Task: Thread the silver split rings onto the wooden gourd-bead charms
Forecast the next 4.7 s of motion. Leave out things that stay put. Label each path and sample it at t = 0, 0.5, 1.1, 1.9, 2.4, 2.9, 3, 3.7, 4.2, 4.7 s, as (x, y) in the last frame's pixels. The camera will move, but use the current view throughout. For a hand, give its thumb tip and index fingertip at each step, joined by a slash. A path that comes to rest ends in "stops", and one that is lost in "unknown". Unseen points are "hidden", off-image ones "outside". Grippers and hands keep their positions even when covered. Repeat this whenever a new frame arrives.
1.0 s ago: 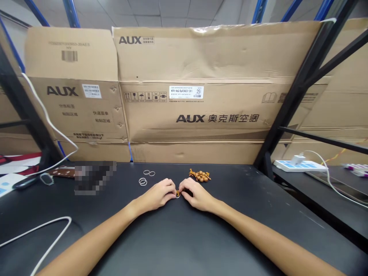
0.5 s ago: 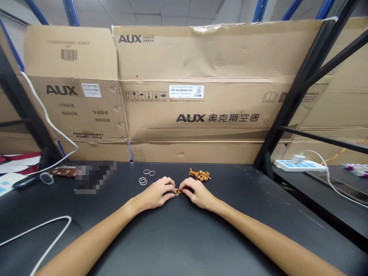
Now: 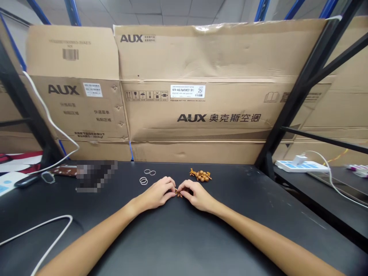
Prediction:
wooden gourd-bead charm with split ring: (179, 193) (179, 194) (180, 188) (180, 164) stops
silver split ring: (144, 182) (144, 182) (144, 182) (144, 182) (144, 182) (144, 182) (144, 182) (159, 182) (169, 183) (175, 190)
wooden gourd-bead charm: hidden hidden hidden hidden hidden hidden hidden hidden (192, 179) (184, 186)
left hand: (175, 193)/(176, 195) (175, 192)/(174, 196) (178, 195)/(175, 193) (176, 193)/(175, 183) (176, 193)/(175, 183) (175, 192)/(173, 182) (175, 192)/(173, 182) (175, 191)/(170, 180) (168, 185)/(171, 184) (174, 189)/(174, 192)
right hand: (182, 191)/(178, 193) (182, 192)/(178, 194) (181, 194)/(181, 194) (181, 194)/(177, 185) (181, 194)/(177, 185) (181, 194)/(177, 184) (180, 194)/(177, 184) (184, 188)/(181, 181) (193, 180)/(190, 181) (185, 189)/(182, 188)

